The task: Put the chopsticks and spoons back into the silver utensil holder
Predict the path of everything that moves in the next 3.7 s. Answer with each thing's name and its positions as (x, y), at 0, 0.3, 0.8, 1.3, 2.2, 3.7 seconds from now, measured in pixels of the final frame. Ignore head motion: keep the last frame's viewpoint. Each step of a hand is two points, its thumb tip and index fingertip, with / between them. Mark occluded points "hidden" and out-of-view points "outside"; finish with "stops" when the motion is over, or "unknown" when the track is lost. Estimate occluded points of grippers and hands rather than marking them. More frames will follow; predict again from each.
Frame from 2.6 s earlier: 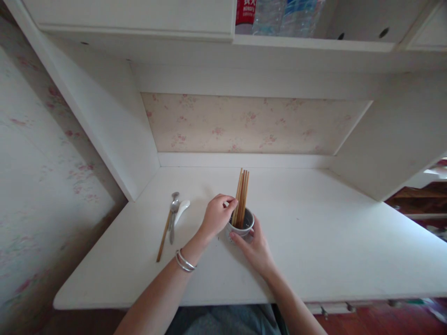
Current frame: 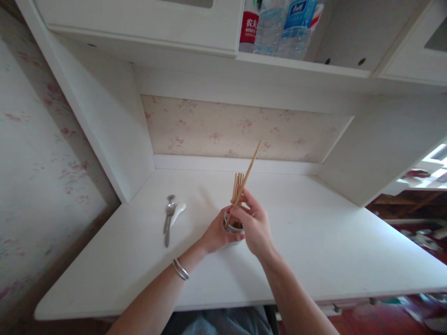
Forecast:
wooden chopstick: (246, 179) (268, 182) (253, 189) (246, 198) (243, 199) hidden
left hand: (246, 237)/(238, 209) (246, 238)/(238, 210) (245, 238)/(237, 208) (245, 238)/(237, 209) (245, 238)/(236, 209) (174, 220)/(169, 226)
right hand: (232, 206)/(237, 188) (260, 194)/(256, 196) (250, 198)/(246, 199) (243, 210)/(242, 208) (243, 196)/(238, 205) (244, 211)/(237, 207)

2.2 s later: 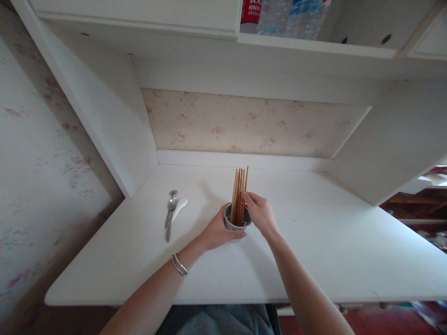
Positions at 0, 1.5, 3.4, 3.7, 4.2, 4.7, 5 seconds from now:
metal spoon: (170, 217) (171, 215) (229, 201) stops
metal spoon: (170, 207) (170, 207) (170, 207) (168, 206) (155, 207) (244, 184) (255, 193)
left hand: (245, 236)/(237, 205) (175, 215)/(170, 221) (244, 232)/(235, 209) (245, 235)/(237, 210) (243, 234)/(237, 209) stops
right hand: (244, 193)/(239, 201) (246, 208)/(239, 203) (172, 208)/(172, 202) (165, 205)/(166, 197) (156, 207)/(157, 192) (250, 184)/(249, 182) (257, 192)/(254, 195)

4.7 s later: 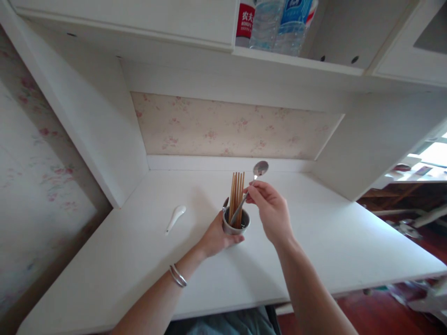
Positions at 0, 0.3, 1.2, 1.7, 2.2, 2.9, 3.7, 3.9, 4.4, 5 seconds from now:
silver utensil holder: (235, 224) (237, 224) (236, 227) (235, 227) (235, 227) (240, 228) (243, 220) (260, 205) (282, 199) (282, 200)
metal spoon: (249, 190) (256, 197) (270, 203) stops
white ceramic spoon: (176, 217) (176, 217) (176, 217) (184, 211) (192, 202) (247, 212) (290, 194) stops
left hand: (245, 239)/(238, 212) (246, 239)/(238, 211) (215, 226)/(211, 215) (180, 216)/(175, 219) (187, 205)/(184, 214) (242, 212)/(241, 215) (219, 209)/(220, 206) (218, 215)/(218, 213) (217, 221)/(218, 220) (217, 222)/(218, 221)
right hand: (250, 189)/(247, 186) (254, 195)/(251, 199) (236, 231)/(240, 209) (233, 232)/(240, 211) (234, 232)/(240, 211) (233, 233)/(238, 213) (242, 224)/(246, 207) (259, 206)/(264, 196) (279, 199)/(288, 194) (283, 201)/(310, 196)

